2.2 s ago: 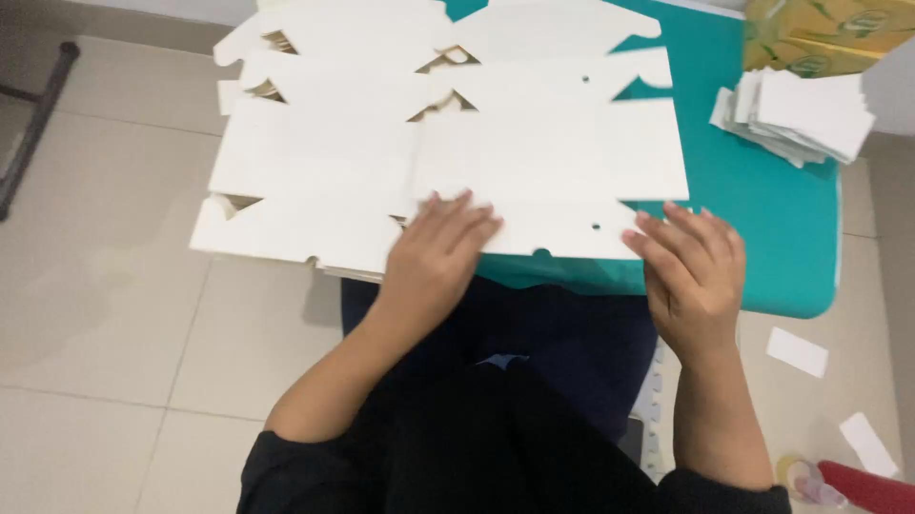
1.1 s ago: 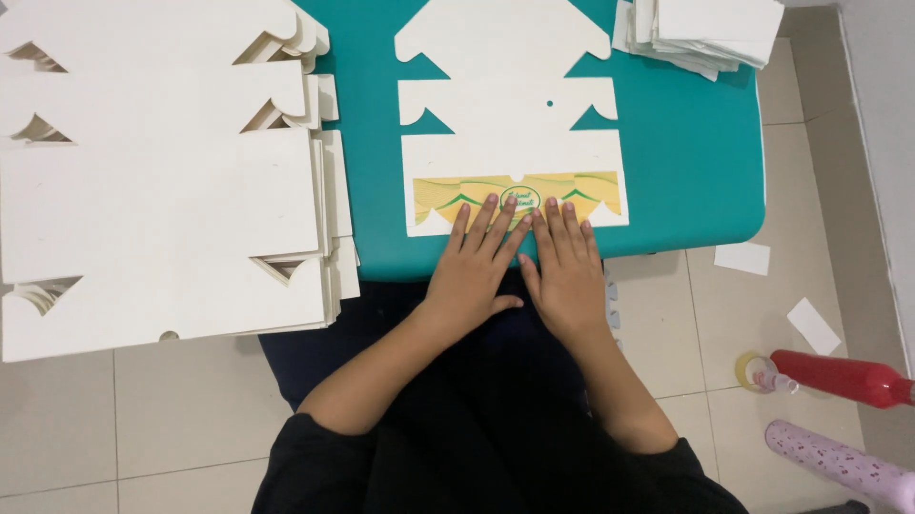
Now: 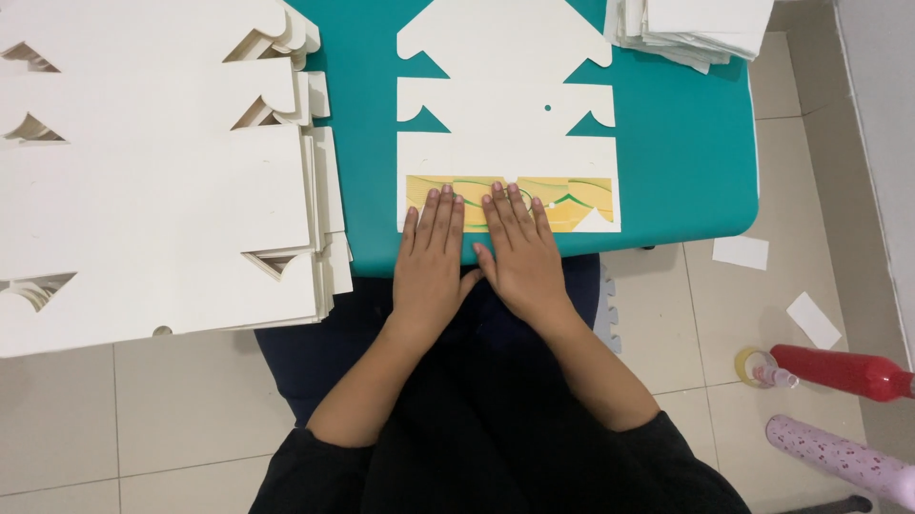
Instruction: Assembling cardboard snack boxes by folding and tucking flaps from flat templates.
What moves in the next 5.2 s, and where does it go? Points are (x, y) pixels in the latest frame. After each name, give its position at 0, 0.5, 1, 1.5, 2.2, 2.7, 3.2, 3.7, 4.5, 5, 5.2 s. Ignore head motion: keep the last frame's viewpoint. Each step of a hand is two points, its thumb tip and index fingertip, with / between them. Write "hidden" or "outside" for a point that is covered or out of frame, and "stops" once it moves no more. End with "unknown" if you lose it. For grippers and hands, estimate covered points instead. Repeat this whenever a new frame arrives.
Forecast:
yellow and white cardboard snack box template: (506, 113) (512, 136) (503, 157) (510, 145) (510, 145) (514, 145) (515, 155) (560, 163) (511, 133) stops
left hand: (482, 275)/(459, 199) (465, 256)/(471, 234) (525, 289)/(535, 269) (517, 269)/(503, 204) (512, 270)/(498, 203) (513, 276)/(499, 204) (447, 210)/(399, 172) (451, 203)/(422, 183) (503, 288)/(499, 222) (505, 285)/(498, 221) (504, 278)/(494, 222)
right hand: (471, 244)/(484, 194) (532, 262)/(513, 234) (578, 188)/(561, 174) (545, 142)/(540, 123) (584, 216)/(567, 216) (523, 229)/(507, 213) (577, 220)/(614, 188) (632, 242)/(694, 210) (504, 234)/(501, 214) (532, 230)/(528, 222) (507, 241)/(501, 224)

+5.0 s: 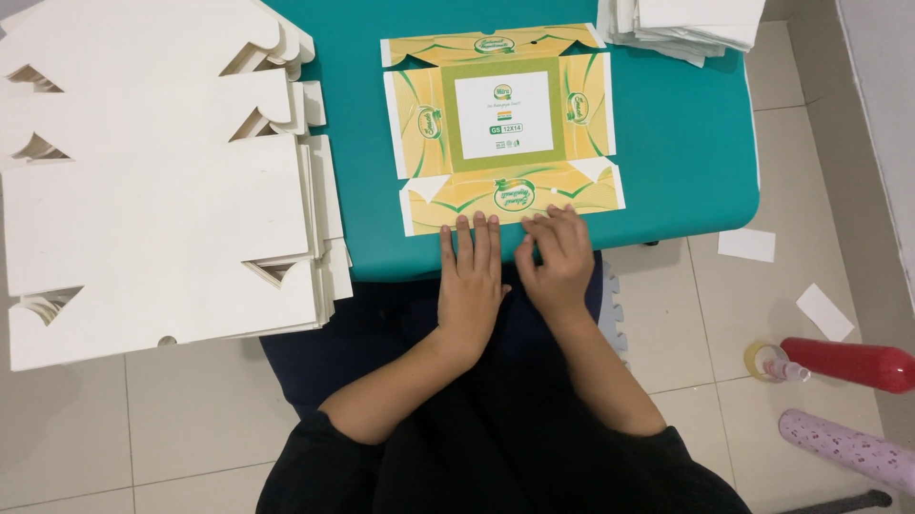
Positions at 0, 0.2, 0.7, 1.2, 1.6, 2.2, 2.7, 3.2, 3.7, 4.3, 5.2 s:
yellow and white cardboard snack box template: (503, 130) (500, 130) (500, 129) (510, 139) (597, 98) (545, 146) (544, 153) (543, 153) (543, 153) (545, 154) (538, 139)
left hand: (504, 286)/(494, 222) (502, 279)/(490, 223) (502, 287)/(499, 221) (510, 298)/(500, 236) (504, 283)/(486, 223) (411, 236)/(438, 212) (420, 213)/(400, 181) (427, 248)/(432, 216) (435, 258)/(441, 214) (459, 240)/(445, 215) (463, 242)/(452, 211)
right hand: (527, 230)/(523, 222) (502, 242)/(495, 226) (545, 223)/(540, 210) (614, 133)/(618, 111) (656, 189)/(657, 179) (532, 246)/(527, 203) (446, 257)/(449, 211) (436, 263)/(442, 210) (453, 274)/(449, 214) (488, 271)/(459, 221) (524, 193)/(564, 142)

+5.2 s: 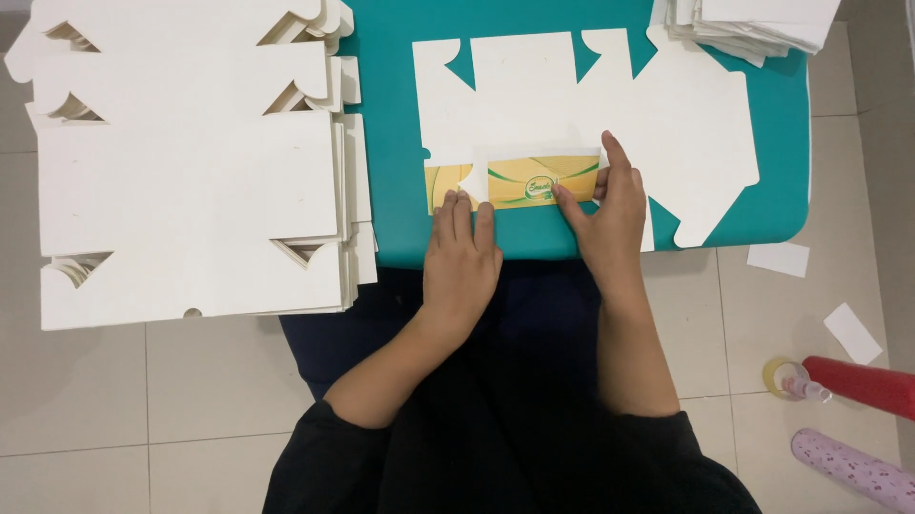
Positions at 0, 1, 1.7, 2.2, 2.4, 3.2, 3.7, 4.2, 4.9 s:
left hand: (490, 235)/(482, 201) (494, 238)/(489, 207) (493, 236)/(491, 207) (541, 279)/(548, 208) (548, 274)/(568, 187) (563, 265)/(587, 198) (573, 256)/(586, 200) stops
right hand: (558, 188)/(607, 137) (570, 211)/(564, 196) (546, 211)/(541, 200) (557, 218)/(562, 191) (546, 234)/(551, 201) (617, 190)/(644, 168) (607, 211)/(606, 204) (587, 227)/(599, 204) (682, 207)/(707, 188)

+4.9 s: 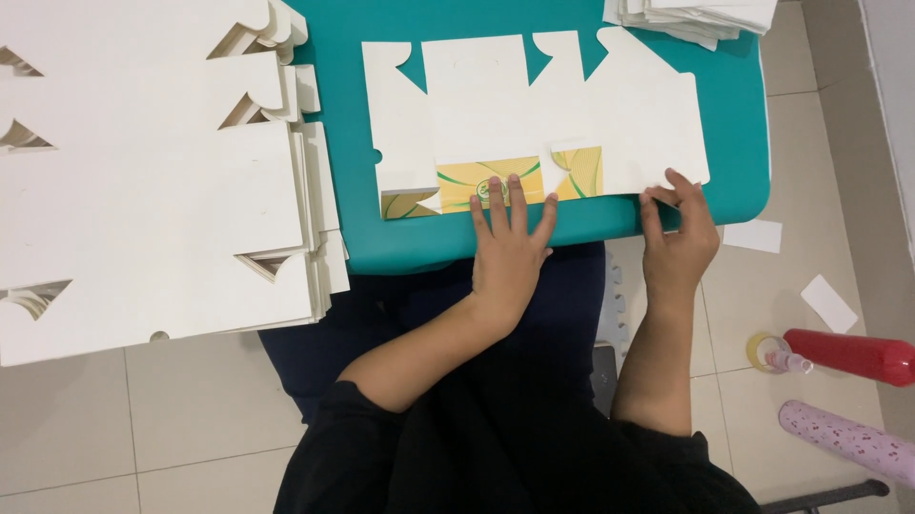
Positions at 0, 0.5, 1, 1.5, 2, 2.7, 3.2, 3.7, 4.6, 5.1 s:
yellow and white cardboard snack box template: (535, 124) (534, 123) (538, 123) (532, 124) (527, 125) (532, 140) (522, 210) (623, 248) (538, 148) (538, 136)
left hand: (545, 251)/(551, 195) (545, 249)/(550, 193) (546, 250)/(553, 193) (544, 252)/(550, 195) (543, 254)/(550, 197) (532, 266)/(542, 212) (508, 293)/(522, 290) (496, 222)/(502, 207) (411, 252)/(379, 198) (464, 248)/(405, 189)
right hand: (644, 193)/(666, 173) (629, 175)/(643, 167) (644, 191)/(655, 172) (654, 173)/(699, 147) (656, 153)/(674, 128) (685, 139)/(691, 115) (694, 243)/(689, 205) (757, 359)/(778, 357) (456, 254)/(441, 212) (451, 186)/(464, 149)

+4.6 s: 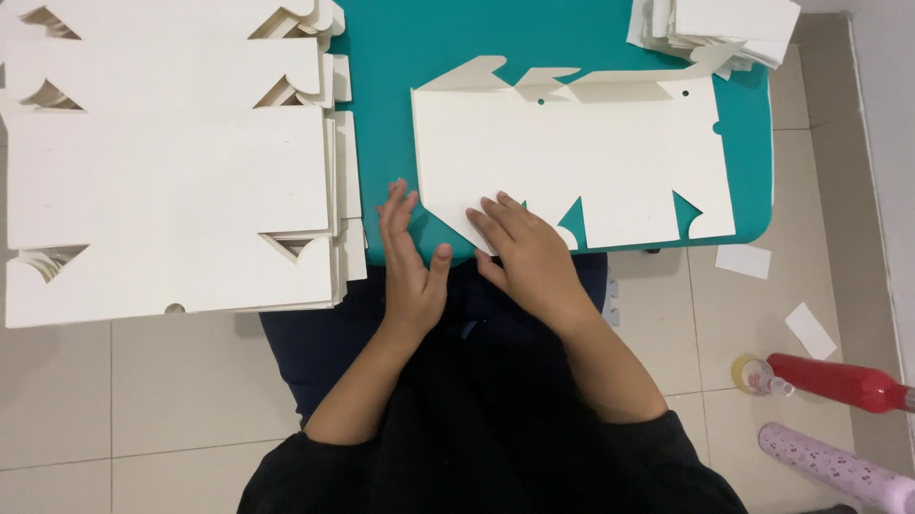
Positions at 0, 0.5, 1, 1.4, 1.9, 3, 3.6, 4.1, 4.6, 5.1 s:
yellow and white cardboard snack box template: (572, 154) (571, 144) (570, 147) (570, 150) (571, 150) (564, 138) stops
left hand: (447, 243)/(416, 191) (490, 246)/(438, 185) (511, 270)/(463, 195) (513, 272)/(461, 198) (516, 279)/(481, 197) (518, 261)/(490, 188) (526, 260)/(506, 184) (516, 247)/(509, 188) (518, 251)/(501, 190) (523, 253)/(495, 195)
right hand: (483, 251)/(472, 209) (481, 186)/(498, 150) (484, 236)/(481, 196) (487, 233)/(477, 203) (514, 267)/(506, 212) (542, 186)/(574, 138) (531, 191)/(527, 184) (510, 233)/(523, 198) (520, 229)/(524, 197) (521, 230)/(527, 196)

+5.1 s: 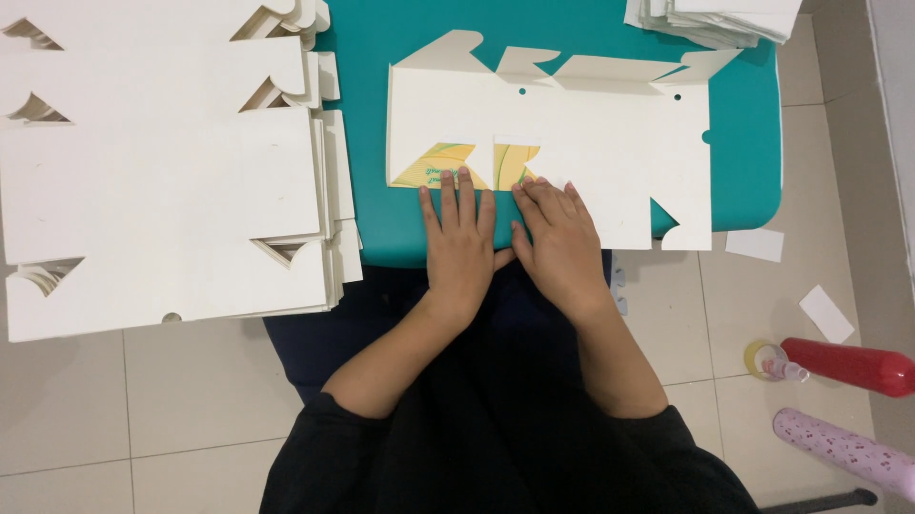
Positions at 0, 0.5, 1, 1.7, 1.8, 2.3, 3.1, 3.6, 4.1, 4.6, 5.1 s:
yellow and white cardboard snack box template: (552, 128) (551, 127) (547, 121) (548, 122) (548, 122) (547, 120) (544, 122) (541, 120) (550, 114) (506, 70) (500, 34)
left hand: (517, 246)/(485, 188) (515, 248)/(501, 178) (524, 252)/(499, 174) (521, 248)/(505, 178) (521, 248)/(504, 179) (520, 248)/(504, 178) (521, 249)/(504, 179) (520, 247)/(503, 177) (524, 248)/(501, 172) (563, 174)/(565, 102) (550, 106)/(548, 98)
right hand: (511, 223)/(517, 188) (509, 224)/(514, 188) (627, 165)/(675, 141) (564, 205)/(556, 187) (557, 210)/(552, 189) (616, 206)/(619, 194) (700, 212)/(714, 186) (679, 175)/(702, 155) (695, 193)/(707, 192) (626, 143)/(620, 132) (626, 112)/(623, 102)

